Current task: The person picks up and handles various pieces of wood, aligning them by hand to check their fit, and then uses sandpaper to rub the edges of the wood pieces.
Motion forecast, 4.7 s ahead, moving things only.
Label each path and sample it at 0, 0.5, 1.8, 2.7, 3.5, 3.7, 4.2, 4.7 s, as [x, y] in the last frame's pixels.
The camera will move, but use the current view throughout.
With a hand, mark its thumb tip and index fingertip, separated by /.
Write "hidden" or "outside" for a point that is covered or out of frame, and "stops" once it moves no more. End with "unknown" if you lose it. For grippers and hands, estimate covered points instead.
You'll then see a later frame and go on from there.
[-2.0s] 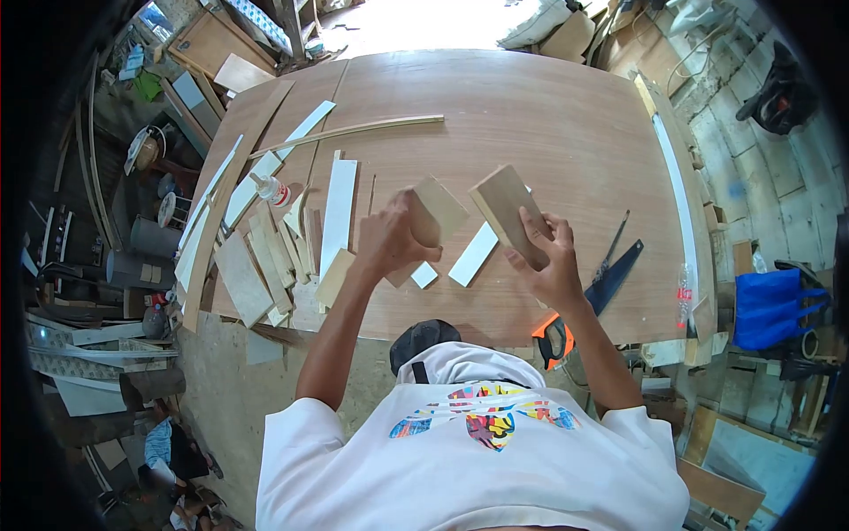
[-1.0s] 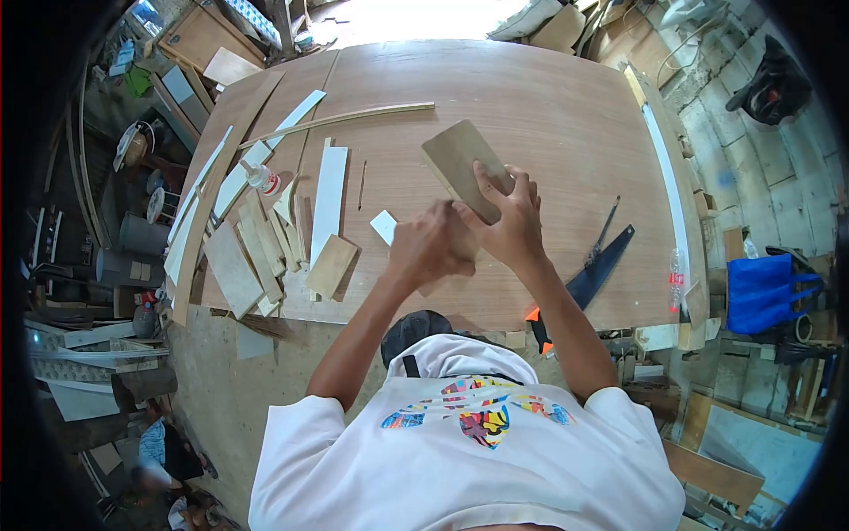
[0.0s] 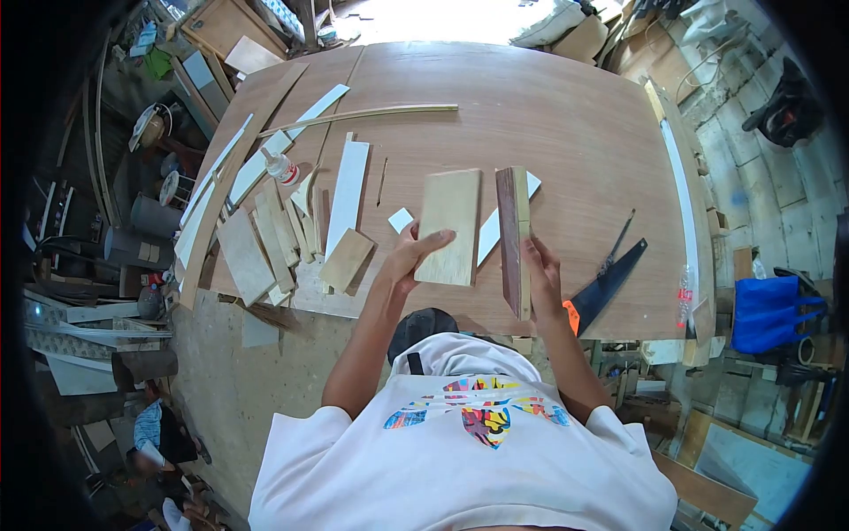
light plywood rectangle: [448, 226] [420, 223] [471, 259] [483, 249] [481, 248] [477, 245] [474, 257] [489, 224]
wooden sanding block with maroon sandpaper: [513, 242] [534, 254] [486, 173] [501, 170] [553, 182] [542, 193] [489, 185] [510, 170]
left hand: [449, 233]/[448, 217] [447, 214]/[407, 207] [461, 219]/[482, 229] [466, 225]/[490, 227] [448, 202]/[510, 228] [443, 195]/[513, 227] [460, 217]/[486, 235] [497, 245]/[488, 191]
right hand: [524, 241]/[516, 224] [541, 252]/[534, 239] [485, 203]/[501, 167] [493, 209]/[509, 170] [552, 181]/[557, 160] [540, 206]/[548, 173] [500, 215]/[502, 179] [512, 190]/[520, 157]

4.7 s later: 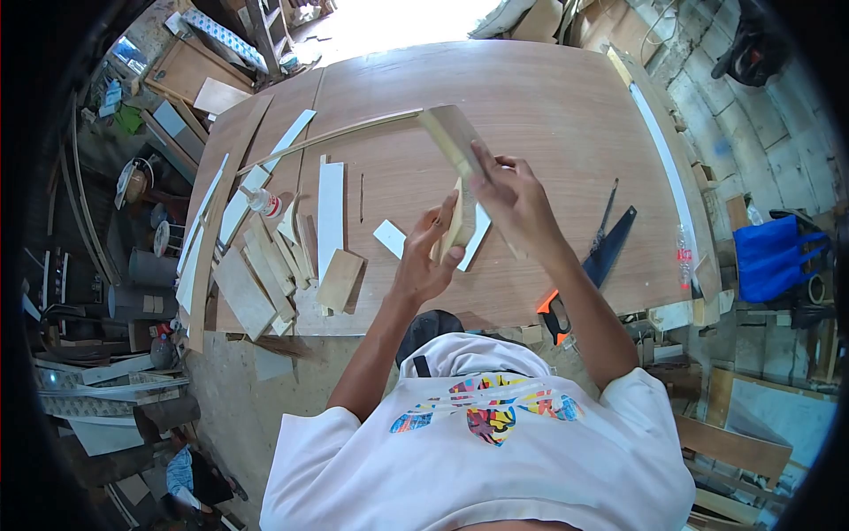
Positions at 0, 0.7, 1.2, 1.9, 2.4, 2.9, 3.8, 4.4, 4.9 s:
light plywood rectangle: [458, 223] [465, 217] [453, 228] [468, 281] [411, 245] [443, 250] [454, 238] [448, 221] [442, 254]
wooden sanding block with maroon sandpaper: [467, 166] [480, 160] [523, 175] [439, 167] [500, 210] [443, 158] [457, 177] [473, 161] [450, 187]
left hand: [467, 243]/[452, 191] [471, 246]/[461, 199] [437, 217]/[465, 207] [457, 229]/[490, 259] [390, 200]/[448, 225] [422, 200]/[474, 220] [451, 248]/[466, 222] [437, 250]/[453, 220] [414, 235]/[448, 226]
right hand: [471, 185]/[476, 150] [479, 199]/[483, 155] [518, 181]/[523, 156] [463, 200]/[453, 160] [510, 242]/[501, 202] [452, 203]/[448, 160] [472, 215]/[473, 171] [474, 196]/[478, 155] [455, 223]/[465, 172]

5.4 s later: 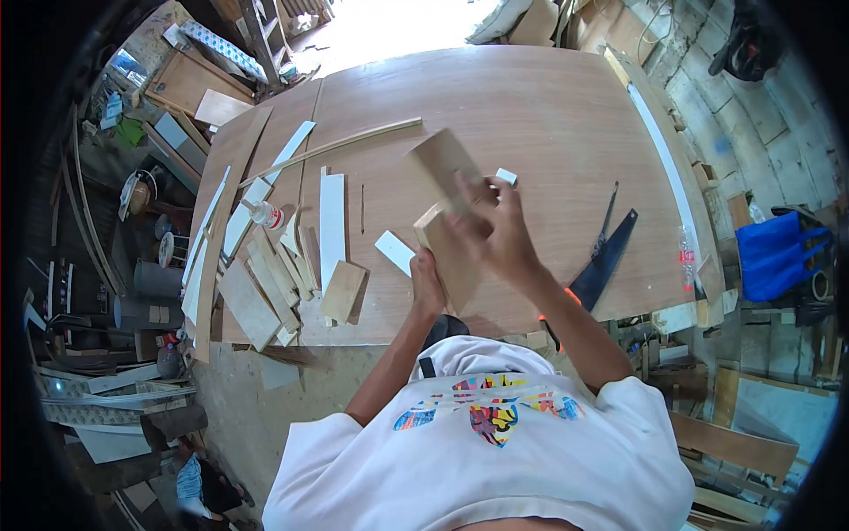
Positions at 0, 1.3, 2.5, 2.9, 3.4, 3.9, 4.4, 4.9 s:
light plywood rectangle: [448, 259] [436, 240] [441, 259] [427, 259] [434, 230] [420, 273] [433, 244] [427, 237]
wooden sanding block with maroon sandpaper: [454, 186] [459, 167] [486, 174] [506, 196] [502, 195] [422, 218] [433, 182] [503, 197]
left hand: [415, 249]/[446, 237] [401, 237]/[445, 231] [395, 248]/[454, 238] [375, 235]/[452, 228] [421, 253]/[443, 228] [441, 284]/[438, 232] [431, 266]/[437, 235] [444, 285]/[419, 217]
right hand: [455, 218]/[463, 177] [454, 201]/[460, 159] [479, 176]/[487, 156] [524, 181]/[498, 191] [486, 218]/[502, 168] [439, 265]/[442, 188] [432, 238]/[434, 176] [501, 189]/[495, 178]

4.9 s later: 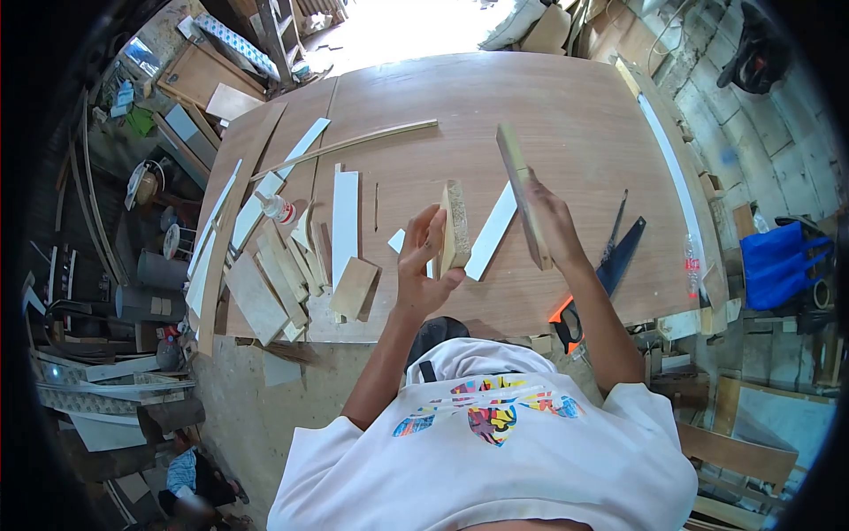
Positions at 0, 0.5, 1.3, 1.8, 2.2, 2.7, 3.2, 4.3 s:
light plywood rectangle: [454, 230] [487, 228] [456, 195] [450, 247] [449, 259] [453, 267] [451, 248] [432, 251]
wooden sanding block with maroon sandpaper: [524, 196] [509, 182] [499, 220] [542, 212] [553, 220] [520, 235] [544, 231] [516, 253]
left hand: [470, 276]/[445, 210] [494, 277]/[488, 220] [468, 220]/[453, 181] [399, 215]/[471, 206] [397, 225]/[469, 216] [427, 244]/[457, 255] [461, 257]/[431, 209] [441, 260]/[433, 219]
right hand: [524, 188]/[516, 178] [519, 177]/[501, 163] [513, 201]/[492, 198] [579, 197]/[523, 195] [593, 218]/[547, 208] [587, 242]/[549, 239] [589, 220]/[527, 203] [525, 259]/[519, 227]

